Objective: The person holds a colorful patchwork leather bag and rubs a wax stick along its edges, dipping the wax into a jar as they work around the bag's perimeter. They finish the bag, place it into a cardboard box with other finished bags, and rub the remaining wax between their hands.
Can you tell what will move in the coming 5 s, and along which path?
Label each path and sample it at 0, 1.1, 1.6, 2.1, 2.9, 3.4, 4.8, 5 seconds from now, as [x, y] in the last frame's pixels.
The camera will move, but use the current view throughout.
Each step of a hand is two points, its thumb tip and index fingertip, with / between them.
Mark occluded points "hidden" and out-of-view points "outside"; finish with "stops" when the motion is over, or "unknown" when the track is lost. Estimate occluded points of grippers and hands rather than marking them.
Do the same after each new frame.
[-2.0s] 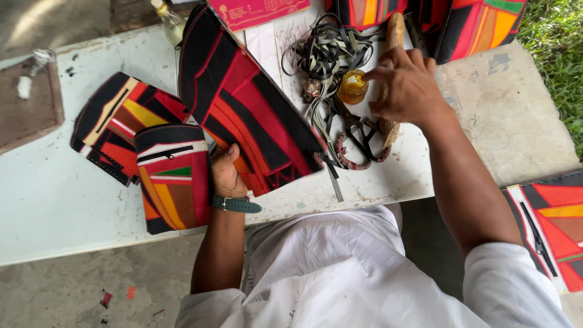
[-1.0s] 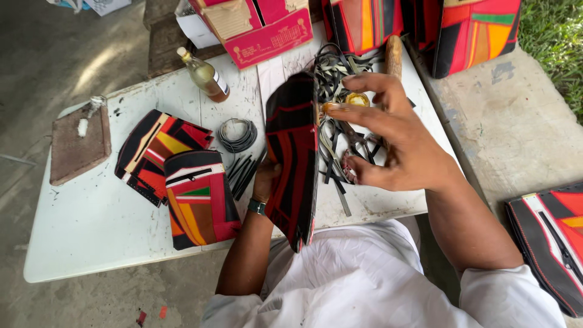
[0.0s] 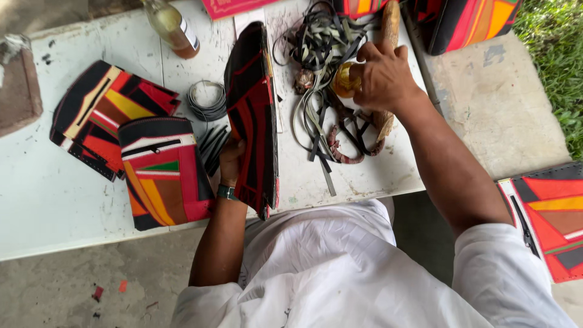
large red, orange and black patchwork leather bag: [252, 118] [259, 108] [264, 134] [221, 80] [237, 74] [241, 70] [205, 80] [212, 72]
left hand: [243, 141]/[247, 120] [253, 136]/[259, 109] [257, 147]/[262, 120] [237, 135]/[221, 114] [253, 121]/[234, 101] [260, 123]/[242, 107] [241, 120]/[219, 106] [250, 120]/[225, 99]
right hand: [360, 97]/[354, 81] [321, 171]/[289, 142] [332, 149]/[296, 125] [360, 103]/[353, 77] [371, 131]/[366, 78] [372, 128]/[361, 88] [352, 103]/[347, 82] [362, 96]/[353, 71]

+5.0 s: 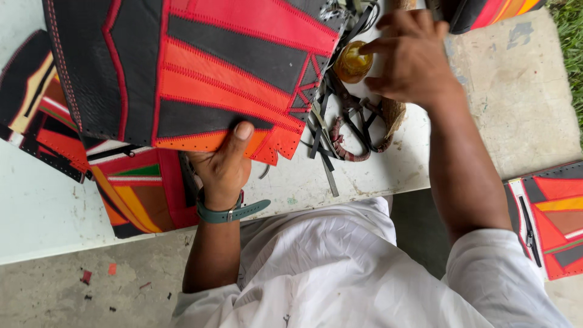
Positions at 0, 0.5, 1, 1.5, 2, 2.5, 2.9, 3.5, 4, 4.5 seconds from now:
large red, orange and black patchwork leather bag: [193, 68] [233, 54] [244, 52] [259, 54] [245, 56] [233, 57] [235, 46] [269, 67] [272, 59] [244, 67]
left hand: [245, 129]/[212, 103] [268, 111]/[245, 90] [275, 103]/[250, 81] [284, 100]/[261, 80] [277, 99]/[252, 84] [230, 104]/[235, 82] [220, 105]/[219, 105] [239, 122]/[248, 116] [242, 116]/[254, 117] [221, 118]/[219, 117]
right hand: [373, 86]/[364, 54] [390, 126]/[397, 45] [378, 150]/[362, 98] [371, 159]/[351, 124] [359, 169]/[330, 155] [381, 84]/[380, 63] [370, 73]/[366, 56] [376, 83]/[396, 2] [344, 134]/[330, 83] [361, 88]/[375, 58]

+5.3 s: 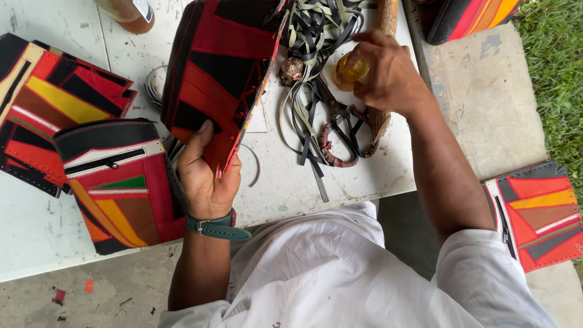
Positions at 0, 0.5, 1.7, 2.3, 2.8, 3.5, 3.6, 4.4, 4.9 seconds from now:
large red, orange and black patchwork leather bag: [226, 77] [221, 81] [208, 86] [228, 74] [241, 61] [254, 69] [257, 69] [264, 90] [246, 84]
small glass jar of amber paste: [351, 71] [349, 67] [289, 113] [342, 71] [349, 71] stops
left hand: [202, 127]/[201, 114] [204, 129]/[201, 116] [192, 132]/[191, 126] [203, 121]/[205, 118] [220, 107]/[224, 104] [242, 118]/[250, 109] [239, 118]/[246, 115] [235, 140]/[241, 139] [226, 134]/[226, 132]
right hand: [357, 89]/[350, 70] [357, 87]/[355, 72] [288, 141]/[283, 66] [341, 93]/[357, 18] [348, 113]/[368, 12] [314, 190]/[283, 174] [318, 178]/[291, 159] [343, 155]/[321, 142] [341, 147]/[349, 103]

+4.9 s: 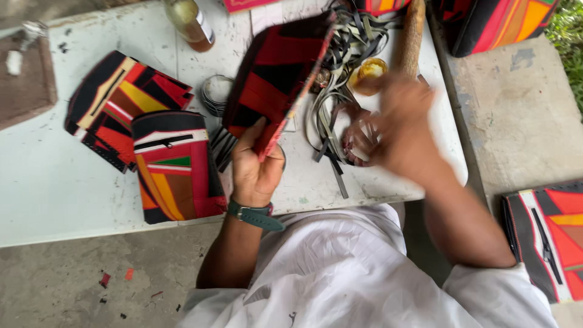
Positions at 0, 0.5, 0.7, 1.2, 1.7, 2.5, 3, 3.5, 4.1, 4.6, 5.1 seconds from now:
large red, orange and black patchwork leather bag: [278, 80] [287, 76] [286, 76] [308, 84] [306, 74] [280, 65] [289, 78] [295, 82] [298, 85] stops
left hand: [258, 121]/[258, 119] [259, 116]/[264, 114] [256, 116]/[262, 113] [274, 124]/[280, 118] [279, 113]/[282, 110] [266, 114]/[272, 100] [263, 126]/[263, 114] [263, 129]/[262, 128] [265, 132]/[264, 125] [265, 133]/[265, 129] [266, 131]/[267, 121]
right hand: [353, 127]/[358, 85] [367, 102]/[371, 85] [385, 102]/[380, 76] [381, 117]/[380, 64] [343, 166]/[326, 127] [334, 171]/[314, 145] [375, 119]/[353, 88] [375, 118]/[356, 80] [400, 98]/[385, 74] [392, 133]/[390, 85] [391, 106]/[374, 88]

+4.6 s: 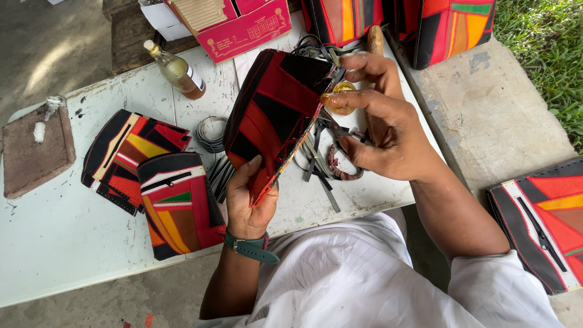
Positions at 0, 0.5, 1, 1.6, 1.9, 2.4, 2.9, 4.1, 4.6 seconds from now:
large red, orange and black patchwork leather bag: [276, 117] [273, 119] [252, 116] [291, 107] [404, 48] [374, 80] [236, 104] [231, 83] [235, 88]
left hand: [251, 161]/[250, 158] [250, 160]/[249, 150] [265, 168]/[254, 155] [283, 187]/[266, 134] [218, 168]/[256, 123] [316, 168]/[286, 95] [232, 152]/[213, 128] [230, 141]/[209, 124] [236, 150]/[209, 133]
right hand: [346, 146]/[331, 108] [344, 123]/[321, 111] [404, 84]/[431, 9] [347, 94]/[335, 62] [376, 90]/[367, 62] [408, 91]/[400, 60] [354, 98]/[347, 61] [366, 144]/[351, 86] [368, 140]/[353, 84]

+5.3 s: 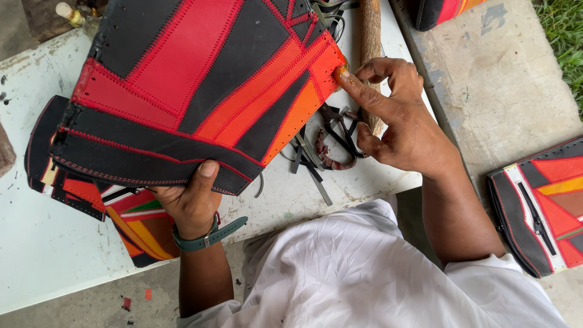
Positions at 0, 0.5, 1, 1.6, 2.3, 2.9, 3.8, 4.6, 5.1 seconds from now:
large red, orange and black patchwork leather bag: [196, 84] [202, 88] [193, 87] [205, 79] [210, 80] [218, 84] [216, 83] [211, 81] [184, 80]
left hand: [211, 166]/[161, 145] [214, 166]/[167, 143] [204, 162]/[165, 143] [197, 150]/[175, 128] [217, 157]/[182, 135] [225, 155]/[193, 135] [225, 156]/[184, 133] [226, 143]/[178, 126] [214, 145]/[165, 131]
right hand: [369, 132]/[341, 80] [364, 126]/[331, 87] [372, 119]/[347, 86] [337, 100]/[333, 79] [357, 132]/[340, 79] [349, 144]/[336, 91] [336, 152]/[321, 100] [332, 154]/[309, 140] [340, 89]/[335, 73]

